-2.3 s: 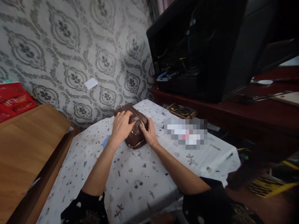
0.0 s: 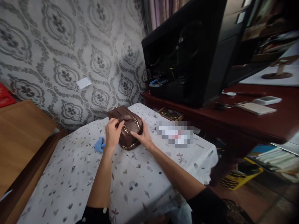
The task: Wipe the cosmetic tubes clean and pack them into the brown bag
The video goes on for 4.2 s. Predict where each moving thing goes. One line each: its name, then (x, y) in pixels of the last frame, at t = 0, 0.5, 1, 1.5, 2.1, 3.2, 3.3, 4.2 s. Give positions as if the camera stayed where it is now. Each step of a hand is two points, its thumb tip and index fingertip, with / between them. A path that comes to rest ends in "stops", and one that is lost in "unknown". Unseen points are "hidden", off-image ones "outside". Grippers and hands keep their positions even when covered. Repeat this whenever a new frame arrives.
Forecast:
left hand: (122, 120)/(121, 126) (119, 120)/(119, 124) (122, 121)/(121, 127) (124, 122)/(122, 129) (122, 121)/(120, 128) (123, 123)/(124, 121) (123, 123)/(126, 118) (134, 115)/(132, 118)
right hand: (130, 131)/(140, 117) (129, 133)/(140, 117) (129, 133)/(140, 117) (125, 127)/(139, 117) (126, 130)/(140, 118) (131, 129)/(139, 118) (134, 126)/(138, 117) (135, 124)/(138, 120)

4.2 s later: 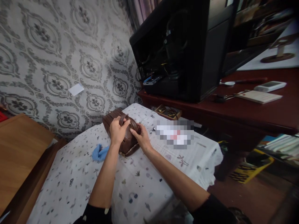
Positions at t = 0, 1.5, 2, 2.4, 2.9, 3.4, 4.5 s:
left hand: (127, 120)/(126, 123) (128, 133)/(131, 122) (130, 134)/(131, 122) (130, 124)/(129, 123) (132, 124)/(132, 126) (124, 132)/(124, 127) (123, 135)/(123, 137)

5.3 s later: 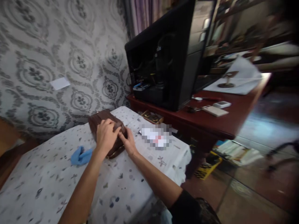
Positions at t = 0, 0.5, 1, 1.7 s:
left hand: (118, 126)/(117, 127) (120, 125)/(118, 127) (121, 129)/(121, 133) (117, 125)/(117, 131)

